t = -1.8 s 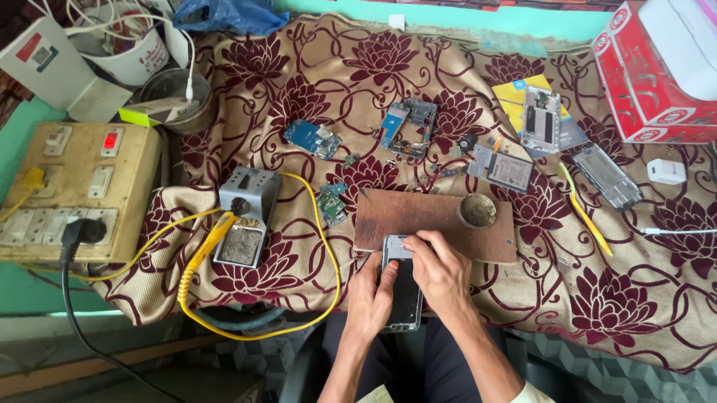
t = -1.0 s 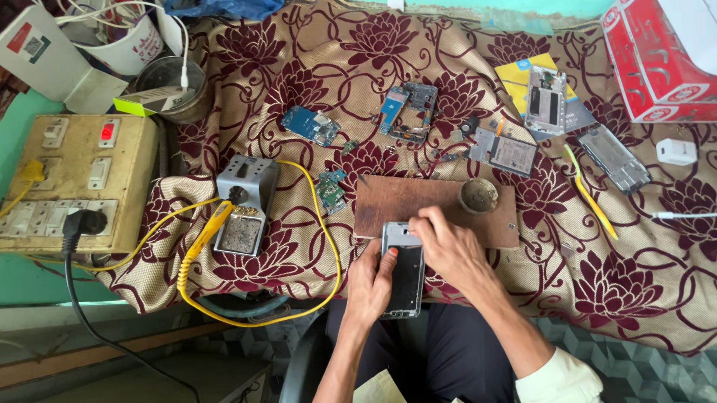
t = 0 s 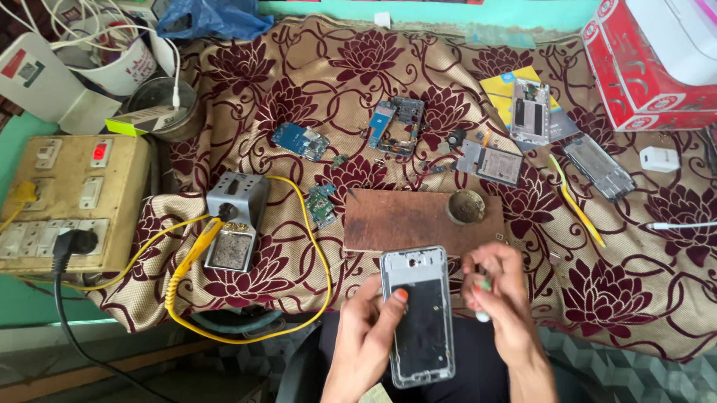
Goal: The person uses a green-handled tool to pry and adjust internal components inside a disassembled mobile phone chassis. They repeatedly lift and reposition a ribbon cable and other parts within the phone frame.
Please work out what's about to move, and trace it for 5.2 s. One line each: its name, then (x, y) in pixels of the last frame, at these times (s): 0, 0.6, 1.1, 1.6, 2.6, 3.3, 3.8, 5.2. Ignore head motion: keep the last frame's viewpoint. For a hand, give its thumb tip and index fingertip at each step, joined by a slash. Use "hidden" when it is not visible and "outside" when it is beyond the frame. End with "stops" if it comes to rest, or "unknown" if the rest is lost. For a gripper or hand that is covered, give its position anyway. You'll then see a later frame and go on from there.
disassembled phone chassis: (419, 317) (433, 343) (399, 278) (399, 277) (403, 276) (400, 275) (396, 258) (394, 238)
green-handled screwdriver: (482, 296) (495, 314) (454, 260) (444, 252) hidden hidden (414, 256) (482, 270)
left hand: (402, 296)/(408, 287) (414, 321)/(417, 312) (399, 251)/(383, 245) (398, 252)/(373, 232) (400, 251)/(373, 229) (398, 248)/(375, 224) (394, 247)/(368, 224) (392, 268)/(342, 209)
right hand: (475, 293)/(479, 256) (503, 329)/(504, 295) (442, 261)/(439, 243) (432, 252)/(430, 239) (442, 279)/(433, 259) (432, 246)/(429, 227) (413, 267)/(418, 264) (480, 275)/(476, 259)

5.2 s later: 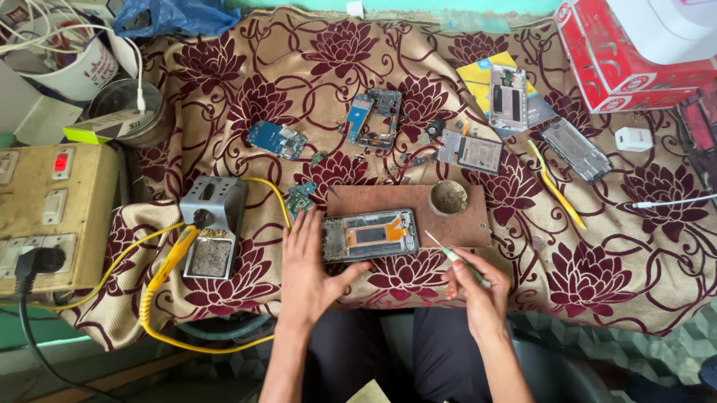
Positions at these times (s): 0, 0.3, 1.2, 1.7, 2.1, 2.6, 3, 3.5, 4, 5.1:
disassembled phone chassis: (370, 235) (367, 233) (381, 219) (385, 222) (385, 220) (355, 230) (383, 215) (384, 217) (379, 218) (373, 208)
green-handled screwdriver: (458, 261) (543, 191) (534, 165) stops
yellow toothbrush: (555, 188) (555, 188) (393, 243) (354, 249) (360, 250) (478, 225) (468, 264) (429, 259) (394, 237) (341, 234)
left hand: (369, 266)/(315, 210) (362, 266)/(315, 224) (377, 264)/(322, 218) (365, 264)/(330, 226) (368, 264)/(327, 224) (317, 243)/(302, 209) (380, 177)/(398, 148) (350, 256)/(360, 242) (360, 239)/(351, 219) (366, 256)/(299, 212)
right hand: (457, 265)/(453, 250) (535, 194)/(538, 185) (424, 279)/(415, 270) (390, 298)/(382, 285) (391, 292)/(382, 284) (480, 261)/(472, 248) (474, 284)/(464, 274) (412, 277)/(424, 281) (374, 262)/(388, 260) (386, 262)/(374, 240)

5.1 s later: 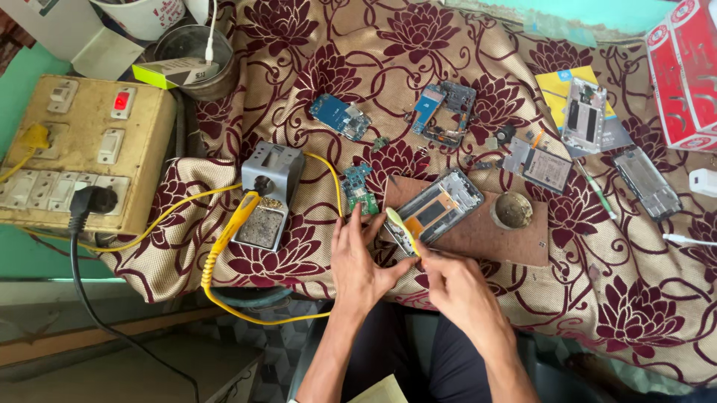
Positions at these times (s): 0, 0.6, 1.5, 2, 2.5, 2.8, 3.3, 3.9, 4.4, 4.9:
yellow toothbrush: (408, 235) (416, 244) (417, 241) (413, 245) (413, 237) (414, 240) (427, 258) (419, 259) (433, 259) (431, 270)
right hand: (434, 269)/(425, 244) (442, 277)/(433, 277) (437, 282)/(427, 263) (433, 279)/(428, 284) (439, 274)/(427, 260) (438, 281)/(437, 281) (452, 292)/(443, 293) (446, 298)/(447, 302) (462, 301)/(451, 297) (455, 318)/(438, 279)

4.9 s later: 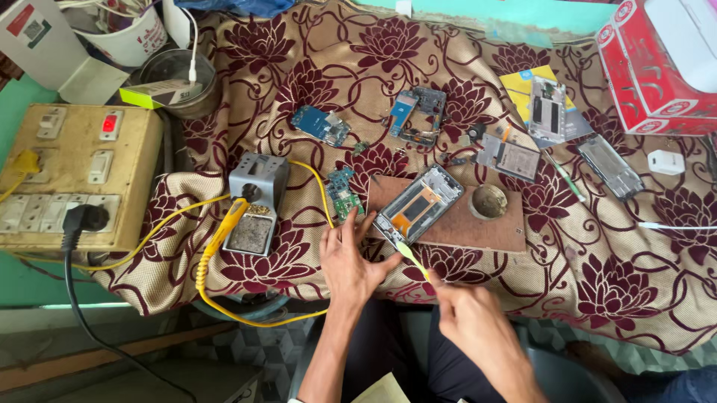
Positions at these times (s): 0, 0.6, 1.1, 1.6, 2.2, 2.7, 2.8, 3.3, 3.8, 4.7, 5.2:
disassembled phone chassis: (419, 206) (419, 207) (418, 206) (417, 205) (418, 203) (413, 205) (416, 207) (420, 218) (425, 214) (420, 225) (417, 231)
yellow toothbrush: (417, 264) (415, 255) (409, 250) (402, 241) (391, 236) (454, 239) (489, 226) (490, 220) (491, 217) (489, 216) (485, 216)
left hand: (398, 255)/(353, 207) (401, 254)/(351, 207) (403, 252)/(354, 209) (400, 253)/(357, 209) (400, 249)/(352, 205) (394, 254)/(355, 205) (392, 254)/(354, 206) (389, 251)/(356, 204) (387, 249)/(354, 201) (367, 240)/(358, 215) (377, 256)/(361, 222)
right hand: (444, 307)/(424, 271) (447, 302)/(430, 261) (445, 286)/(427, 263) (431, 269)/(424, 269) (417, 265)/(407, 260) (451, 263)/(452, 262) (459, 244)/(469, 245) (456, 225)/(484, 198) (465, 217)/(475, 197) (462, 218)/(469, 204) (459, 219)/(464, 204)

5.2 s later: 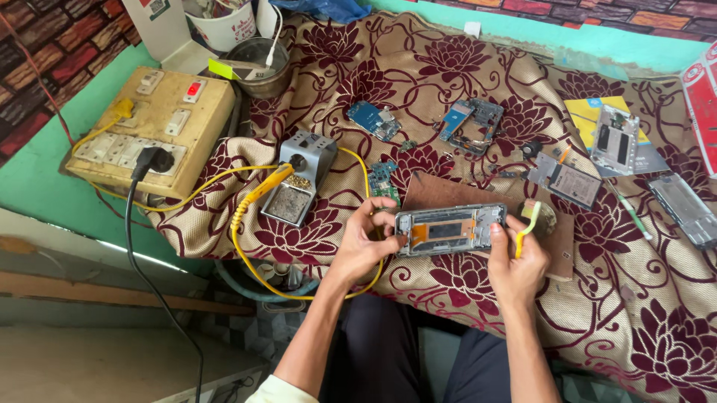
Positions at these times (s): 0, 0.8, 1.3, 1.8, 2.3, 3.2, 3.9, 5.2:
disassembled phone chassis: (450, 229) (452, 223) (453, 224) (455, 227) (464, 235) (457, 221) stops
yellow toothbrush: (525, 231) (527, 227) (534, 229) (536, 233) (555, 230) (461, 247) (460, 250) (594, 231)
left hand: (404, 243)/(396, 207) (405, 231)/(389, 214) (401, 229)/(400, 218) (402, 229)/(394, 218) (416, 246)/(420, 214) (401, 228)/(399, 226) (439, 269)/(413, 222) (430, 258)/(423, 244)
right hand: (496, 227)/(505, 215) (499, 223)/(504, 211) (506, 227)/(510, 216) (510, 230)/(512, 219) (520, 229)/(515, 216) (444, 239)/(455, 236) (447, 244)/(456, 238) (642, 247)/(649, 236)

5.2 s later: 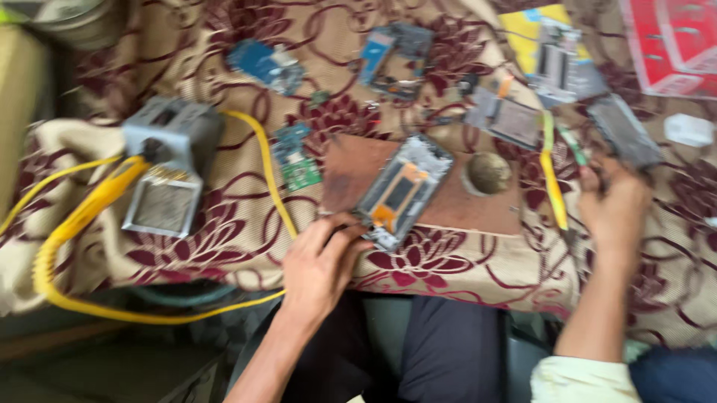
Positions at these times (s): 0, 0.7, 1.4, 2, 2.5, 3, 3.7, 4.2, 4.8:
disassembled phone chassis: (402, 193) (407, 187) (398, 177) (396, 184) (396, 185) (396, 182) (403, 180) (398, 181) (394, 184)
green-handled screwdriver: (574, 146) (467, 217) (431, 240) (435, 230) (440, 228) (434, 229) (448, 225) stops
left hand: (370, 246)/(359, 231) (363, 239)/(364, 231) (375, 241)/(336, 202) (372, 247)/(353, 206) (369, 247)/(356, 220) (362, 235)/(361, 221) (339, 227)/(351, 208) (324, 203)/(330, 201) (308, 187)/(312, 196)
right hand: (590, 175)/(597, 162) (474, 224)/(474, 214) (425, 253)/(418, 232) (417, 232)/(417, 227) (422, 230)/(420, 228) (413, 233)/(412, 230) (418, 221)/(417, 213) (421, 223)/(418, 216) (416, 222)/(414, 209)

